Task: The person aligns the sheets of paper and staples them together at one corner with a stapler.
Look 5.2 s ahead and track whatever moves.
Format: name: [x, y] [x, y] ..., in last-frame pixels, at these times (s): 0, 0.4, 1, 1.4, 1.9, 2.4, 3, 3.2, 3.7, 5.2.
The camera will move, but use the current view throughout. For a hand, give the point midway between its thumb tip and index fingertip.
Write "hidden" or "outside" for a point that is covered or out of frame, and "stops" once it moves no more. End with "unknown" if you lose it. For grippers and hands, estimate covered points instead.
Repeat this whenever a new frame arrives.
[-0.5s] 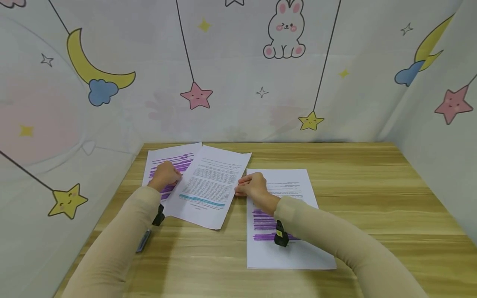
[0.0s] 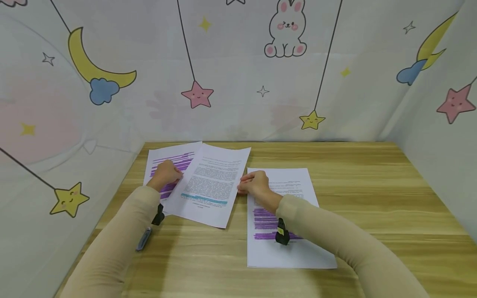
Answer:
paper sheet with blue highlighted line: [209, 183] [210, 182] [214, 183] [218, 183] [230, 181] [237, 183] [251, 186] [255, 187] [261, 191] [281, 205]
left hand: [178, 176] [179, 176] [181, 176] [185, 176] [194, 176] [202, 176] [214, 179] [218, 180] [223, 185] [243, 203]
right hand: [235, 183] [236, 182] [240, 181] [247, 179] [258, 179] [266, 181] [280, 183] [284, 184] [292, 187] [309, 195]

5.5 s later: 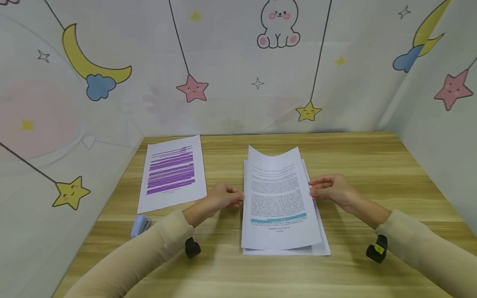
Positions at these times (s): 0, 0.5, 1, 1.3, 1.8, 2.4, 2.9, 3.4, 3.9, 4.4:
right hand: [304, 187] [305, 189] [305, 191] [305, 192] [306, 194] [307, 196] [308, 197] [309, 198] [310, 198] [309, 191]

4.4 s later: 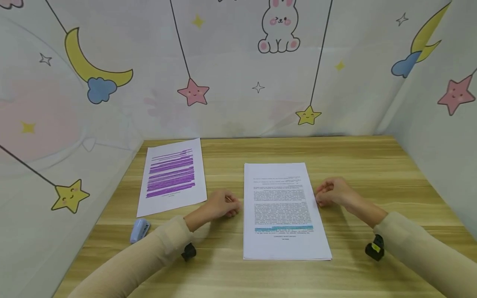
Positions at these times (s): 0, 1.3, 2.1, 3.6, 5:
left hand: [236, 205] [211, 184] [185, 178] [151, 172] [137, 177]
right hand: [309, 194] [259, 177] [234, 178] [212, 169] [205, 171]

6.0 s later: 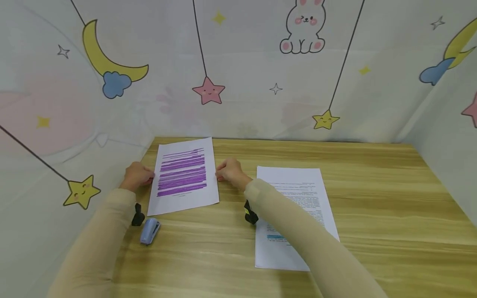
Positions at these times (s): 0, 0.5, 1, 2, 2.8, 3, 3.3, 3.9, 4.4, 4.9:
paper sheet with purple highlighted text: [183, 173] [184, 173] [184, 173] [186, 172] [194, 169] [197, 169] [201, 169] [210, 169] [217, 169] [227, 170]
left hand: [151, 175] [152, 175] [152, 175] [155, 172] [161, 168] [164, 168] [168, 167] [176, 166] [182, 165] [191, 166]
right hand: [213, 172] [212, 174] [212, 175] [214, 173] [222, 169] [225, 169] [230, 168] [239, 169] [247, 170] [258, 172]

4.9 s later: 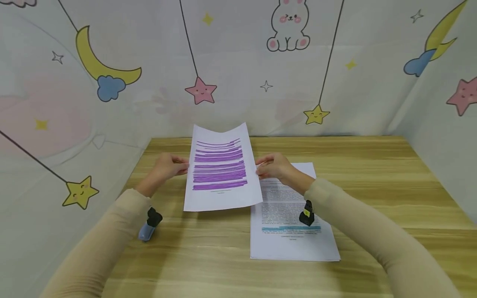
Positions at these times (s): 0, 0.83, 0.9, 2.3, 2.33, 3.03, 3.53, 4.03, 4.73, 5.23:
paper sheet with purple highlighted text: [221, 167] [239, 169] [241, 169] [274, 184] [274, 184] [278, 197] [281, 199] [283, 198] [286, 196] [287, 198]
left hand: [186, 164] [203, 166] [204, 166] [235, 180] [235, 180] [241, 187] [244, 188] [245, 189] stops
right hand: [251, 168] [272, 168] [274, 169] [307, 186] [307, 186] [313, 193] [313, 193] [315, 196] stops

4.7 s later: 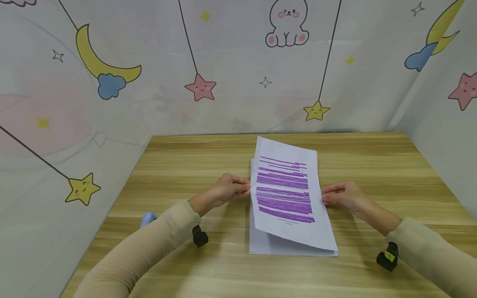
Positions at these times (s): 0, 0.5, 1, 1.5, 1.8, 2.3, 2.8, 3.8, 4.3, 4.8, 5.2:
paper sheet with purple highlighted text: [285, 192] [287, 194] [288, 198] [286, 199] stops
left hand: [246, 186] [247, 188] [249, 191] [248, 193] [248, 193] [247, 194] [247, 194] [238, 187] [234, 182] [241, 180] [244, 182]
right hand: [315, 193] [316, 192] [315, 189] [316, 189] [315, 189] [315, 189] [315, 190] [319, 189] [318, 187] [316, 181] [315, 178]

